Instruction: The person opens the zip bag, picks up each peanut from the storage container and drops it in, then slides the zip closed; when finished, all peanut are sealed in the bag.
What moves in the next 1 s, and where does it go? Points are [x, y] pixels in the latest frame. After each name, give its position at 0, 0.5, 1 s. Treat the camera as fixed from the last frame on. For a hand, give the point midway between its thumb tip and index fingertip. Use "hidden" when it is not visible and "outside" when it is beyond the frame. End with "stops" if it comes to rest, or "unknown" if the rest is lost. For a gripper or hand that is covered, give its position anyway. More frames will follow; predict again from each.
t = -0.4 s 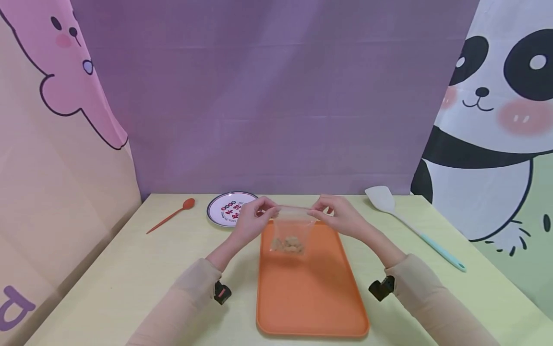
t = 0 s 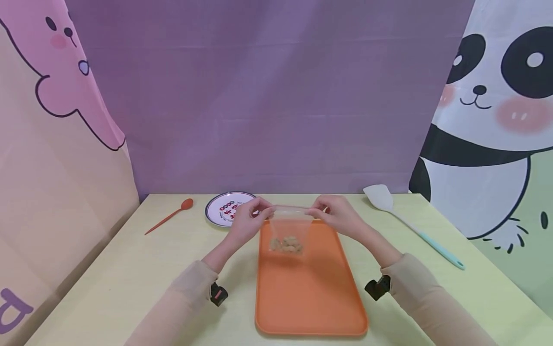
clear zip bag with peanuts: [289, 233] [268, 228] [230, 252]
left hand: [285, 209] [261, 206] [230, 222]
right hand: [318, 215] [293, 207] [260, 225]

